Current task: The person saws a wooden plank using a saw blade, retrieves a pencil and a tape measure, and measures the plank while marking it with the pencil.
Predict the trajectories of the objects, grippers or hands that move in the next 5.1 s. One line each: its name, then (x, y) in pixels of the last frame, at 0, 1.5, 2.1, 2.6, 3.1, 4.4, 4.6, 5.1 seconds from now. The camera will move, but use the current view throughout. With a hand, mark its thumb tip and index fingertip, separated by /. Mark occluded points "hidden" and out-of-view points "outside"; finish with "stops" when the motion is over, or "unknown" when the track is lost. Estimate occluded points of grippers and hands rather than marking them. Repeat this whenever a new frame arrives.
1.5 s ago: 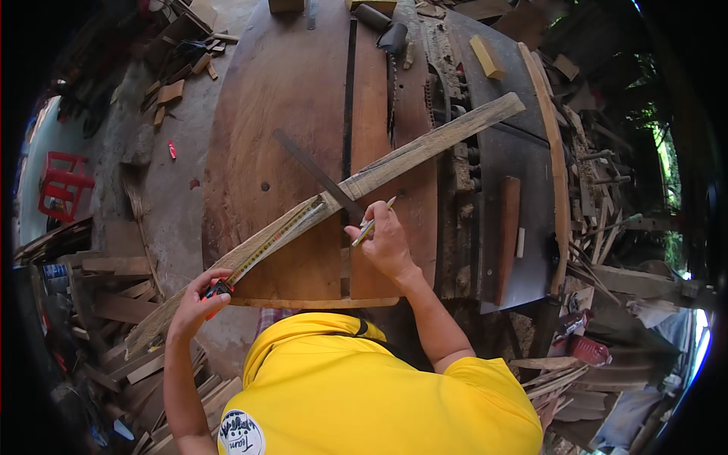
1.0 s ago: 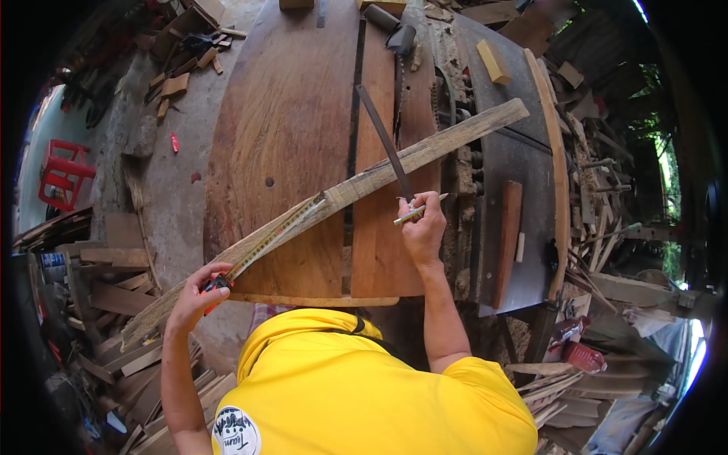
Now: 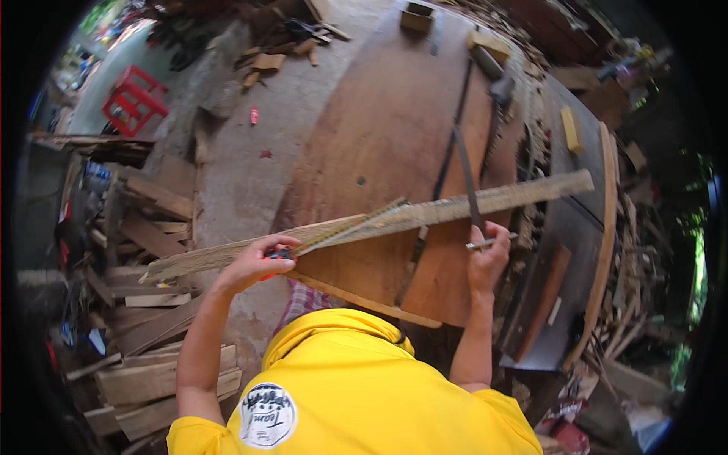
long wooden plank: (370, 224) (370, 224) (353, 253) (290, 256) (307, 243) (379, 240) stops
red and black tape measure: (279, 256) (277, 264) (242, 293) (241, 298) (240, 299) (369, 270) (406, 261) (396, 272)
yellow pencil: (490, 241) (499, 245) (377, 244) (380, 245) (451, 230) (561, 230) (580, 219) (558, 249)
flat metal saw blade: (468, 177) (565, 283) stops
left hand: (292, 264)/(297, 242) (290, 275)/(290, 249) (253, 301)/(249, 276) (253, 307)/(251, 282) (254, 308)/(251, 282) (384, 286)/(381, 250) (421, 278)/(419, 242) (411, 292)/(404, 255)
right hand: (475, 228)/(489, 228) (494, 237)/(512, 225) (368, 247)/(379, 225) (366, 246)/(381, 216) (436, 233)/(446, 210) (556, 219)/(563, 219) (576, 211)/(580, 212) (561, 238)/(547, 229)

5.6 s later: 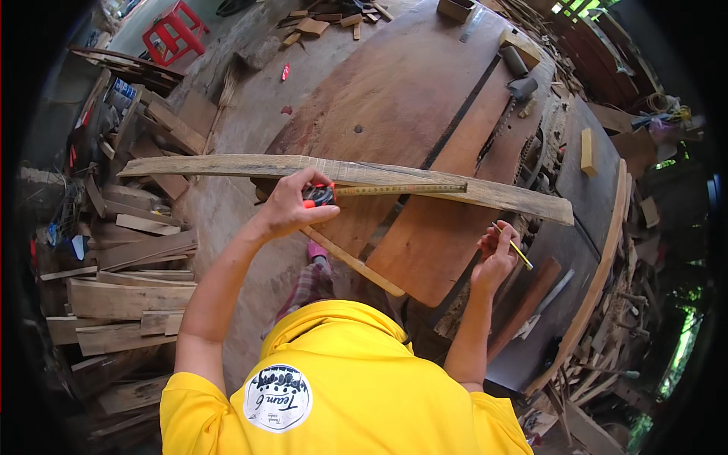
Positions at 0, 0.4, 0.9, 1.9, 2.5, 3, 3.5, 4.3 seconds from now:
long wooden plank: (347, 173) (347, 173) (347, 173) (347, 173) (347, 173) (389, 177) (381, 180) (274, 176)
red and black tape measure: (318, 196) (337, 178) (339, 176) (337, 171) (334, 171) (331, 167) (331, 170) (342, 169)
yellow pencil: (514, 247) (499, 231) (506, 223) (503, 211) (496, 204) (495, 197) (496, 193) (441, 187)
left hand: (334, 212)/(325, 188) (350, 193)/(345, 167) (352, 190)/(345, 170) (349, 169)/(345, 163) (350, 168)/(345, 163) (346, 158)/(343, 156) (348, 164)/(344, 159) (359, 162)/(352, 158)
right hand: (510, 229)/(499, 223) (487, 204)/(485, 201) (492, 200)/(491, 201) (487, 193)/(488, 197) (483, 188)/(484, 192) (482, 186)/(482, 190) (483, 184)/(481, 188) (430, 184)/(440, 179)

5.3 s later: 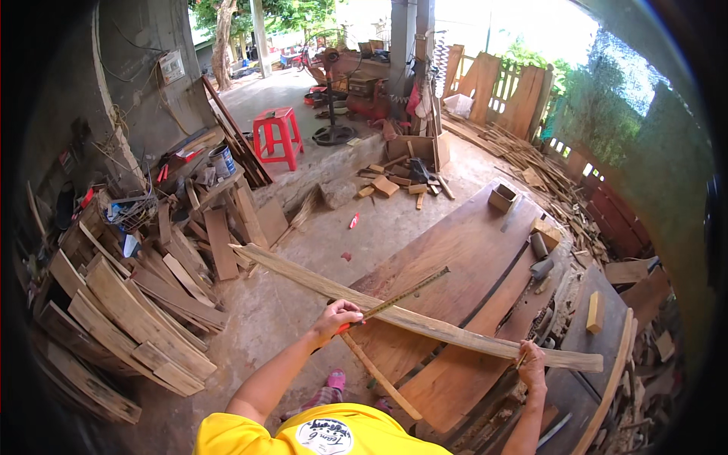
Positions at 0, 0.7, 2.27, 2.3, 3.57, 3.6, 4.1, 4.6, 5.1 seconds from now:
long wooden plank: (392, 315) (407, 316) (419, 343) stops
red and black tape measure: (345, 325) (348, 327) (457, 362) (458, 362) (393, 333) (392, 332) (395, 326) (397, 320) (400, 321)
yellow pencil: (522, 361) (481, 341) (535, 398) (535, 397) (470, 372) (470, 372) (470, 371) (470, 370) (476, 374)
left hand: (360, 315)/(358, 310) (358, 331)/(356, 319) (461, 372)/(466, 355) (462, 372)/(467, 354) (397, 344)/(404, 318) (397, 343)/(404, 317) (399, 336)/(408, 308) (401, 331)/(412, 304) (405, 331)/(414, 305)
right hand: (514, 361)/(522, 350) (461, 348)/(477, 333) (537, 385)/(539, 386) (537, 385)/(538, 386) (457, 371)/(470, 358) (457, 370)/(470, 358) (456, 371)/(472, 355) (457, 370)/(472, 354) (464, 368)/(475, 359)

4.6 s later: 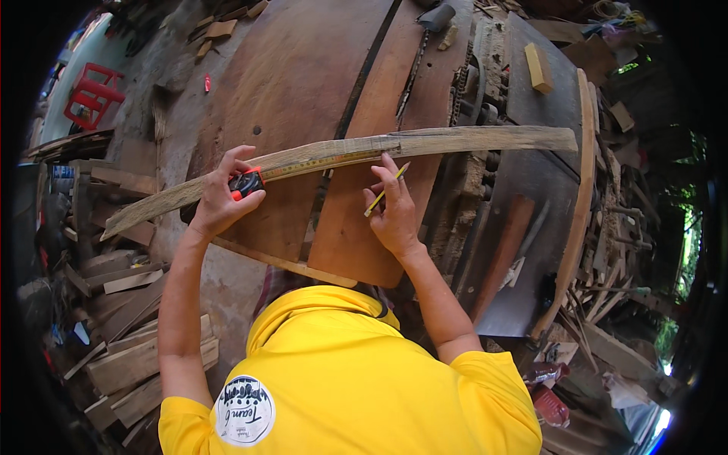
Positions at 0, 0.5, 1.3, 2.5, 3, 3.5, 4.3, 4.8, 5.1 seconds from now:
red and black tape measure: (246, 184) (250, 183) (254, 179) (256, 172) (254, 171) (257, 174) (246, 175) (197, 195) (187, 199)
yellow pencil: (387, 189) (396, 196) (359, 186) (358, 161) (358, 162) (356, 171) (372, 204) (346, 222) (337, 227)
left hand: (259, 195)/(252, 150) (264, 192)/(257, 150) (268, 190)/(258, 150) (268, 181)/(257, 140) (267, 179)/(256, 139) (268, 181)/(257, 141) (256, 186)/(249, 143) (207, 204)/(204, 164) (196, 207)/(193, 169)
right hand: (369, 194)/(376, 168) (374, 192)/(383, 174) (346, 177)/(343, 173) (340, 154)/(339, 159) (340, 152)/(337, 158) (340, 155)/(337, 161) (359, 192)/(355, 196) (332, 213)/(330, 212) (323, 218)/(322, 217)

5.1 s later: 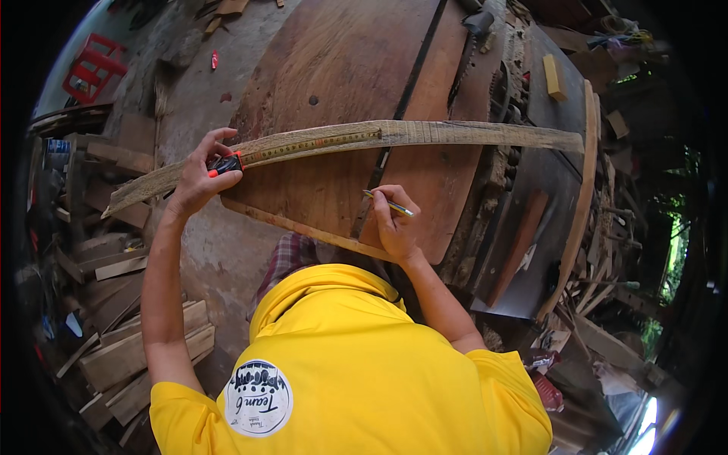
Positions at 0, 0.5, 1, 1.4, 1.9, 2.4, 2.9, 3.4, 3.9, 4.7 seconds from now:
red and black tape measure: (225, 166) (227, 162) (229, 162) (231, 160) (235, 159) (237, 158) (237, 156) (241, 150) (249, 153) (251, 157)
yellow pencil: (390, 204) (383, 201) (390, 184) (372, 174) (349, 166) (352, 160) (354, 165) (353, 139) (365, 152) (370, 142)
left hand: (237, 175)/(234, 133) (239, 174)/(238, 131) (242, 174)/(240, 132) (243, 172)/(241, 131) (244, 170)/(242, 131) (245, 168)/(244, 129) (246, 164)/(240, 125) (251, 157)/(239, 123) (253, 159)/(241, 124) (256, 164)/(243, 128)
right hand: (377, 195)/(375, 194) (368, 191)/(367, 190) (378, 174)/(377, 171) (359, 167)/(360, 162) (334, 161)/(334, 157) (339, 151)/(339, 149) (341, 153)/(341, 155) (340, 135)/(341, 140) (344, 139)/(343, 147) (348, 132)/(346, 140)

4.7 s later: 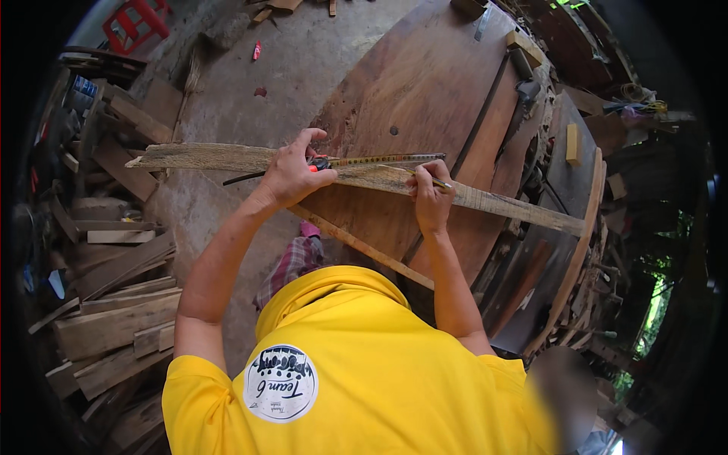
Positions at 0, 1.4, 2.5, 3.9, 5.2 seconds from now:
long wooden plank: (364, 175) (364, 175) (364, 175) (364, 175) (413, 165)
red and black tape measure: (320, 165) (394, 226) (381, 231) (536, 303) (536, 303)
yellow pencil: (437, 182) (532, 231) (452, 248) hidden hidden
left hand: (334, 175)/(321, 134) (442, 244)/(430, 222) (419, 237)/(411, 219) (321, 280)/(321, 260) (203, 170)/(206, 128)
right hand: (420, 167)/(417, 174) (536, 213)/(525, 205) (442, 242)/(441, 220) (507, 238)/(524, 233) (448, 155)/(455, 154)

